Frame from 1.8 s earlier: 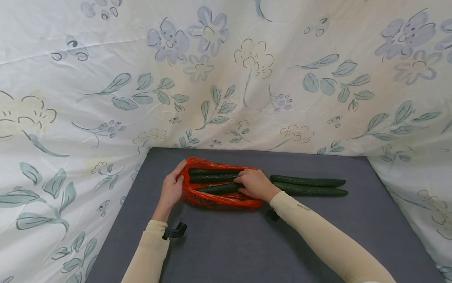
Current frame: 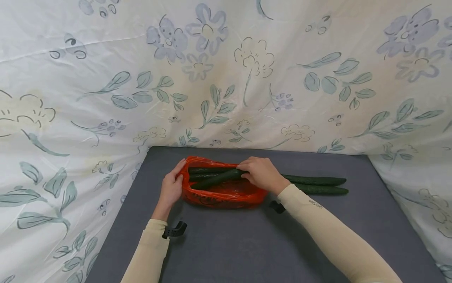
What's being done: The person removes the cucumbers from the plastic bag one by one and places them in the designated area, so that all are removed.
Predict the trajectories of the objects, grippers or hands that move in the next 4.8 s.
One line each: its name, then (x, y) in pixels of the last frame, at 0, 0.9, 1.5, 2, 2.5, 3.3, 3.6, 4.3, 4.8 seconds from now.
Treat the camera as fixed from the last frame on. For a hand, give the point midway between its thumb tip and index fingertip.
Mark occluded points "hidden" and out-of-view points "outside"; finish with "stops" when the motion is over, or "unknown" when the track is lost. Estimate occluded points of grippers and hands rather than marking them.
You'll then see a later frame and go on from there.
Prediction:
long curved green cucumber: (230, 175) (244, 173) (267, 171) (280, 171) (294, 168) (306, 179) (308, 183) (311, 193) (310, 195)
right hand: (241, 173) (259, 171) (279, 173) (295, 176) (308, 180) (330, 189) (333, 192) (333, 200) (333, 202)

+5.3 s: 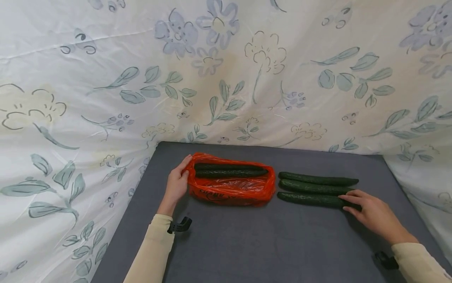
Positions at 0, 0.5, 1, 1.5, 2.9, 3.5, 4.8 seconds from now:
long curved green cucumber: (323, 200) (323, 201) (333, 202) stops
right hand: (345, 205) (342, 205) (337, 201) (322, 189) (272, 166) (256, 167) (246, 172)

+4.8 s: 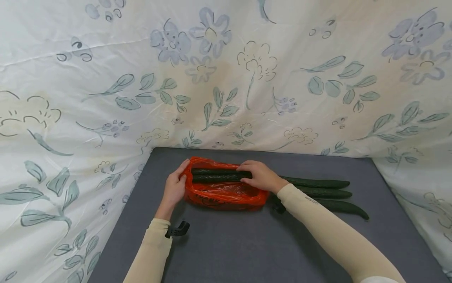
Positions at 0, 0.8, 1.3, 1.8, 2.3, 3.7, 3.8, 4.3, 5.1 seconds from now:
long green cucumber: (227, 178) (227, 178) (228, 178) (228, 180) (226, 181) (227, 174) (228, 174) (235, 173) (249, 171)
right hand: (240, 177) (238, 178) (238, 181) (236, 182) (234, 183) (237, 174) (238, 174) (248, 173) (269, 172)

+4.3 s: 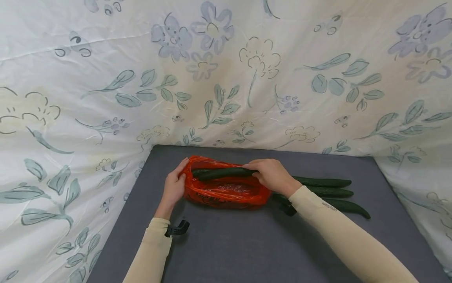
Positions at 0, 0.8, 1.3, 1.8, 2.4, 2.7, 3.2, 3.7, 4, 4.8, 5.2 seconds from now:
long green cucumber: (236, 171) (250, 170) (258, 170) (269, 174) (287, 181) (294, 188) (304, 202) (312, 215) stops
right hand: (250, 171) (271, 171) (282, 172) (297, 179) (314, 187) (324, 195) (333, 210) (339, 220) stops

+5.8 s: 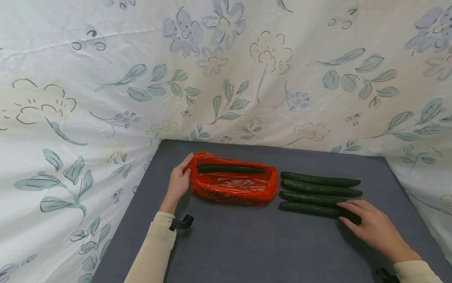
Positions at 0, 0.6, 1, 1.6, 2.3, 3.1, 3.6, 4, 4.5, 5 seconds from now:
right hand: (341, 215) (332, 203) (319, 196) (289, 179) (267, 171) (248, 172) (244, 173) (242, 172) (241, 170) (242, 168)

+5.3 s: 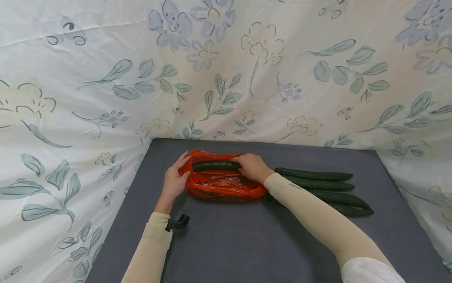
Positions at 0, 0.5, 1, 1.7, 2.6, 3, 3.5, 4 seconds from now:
shorter green cucumber: (226, 165) (226, 164) (226, 160) (237, 157) (265, 151) (277, 151) (290, 151) (302, 156)
right hand: (235, 165) (234, 164) (238, 160) (257, 157) (285, 154) (298, 153) (311, 154) (323, 159)

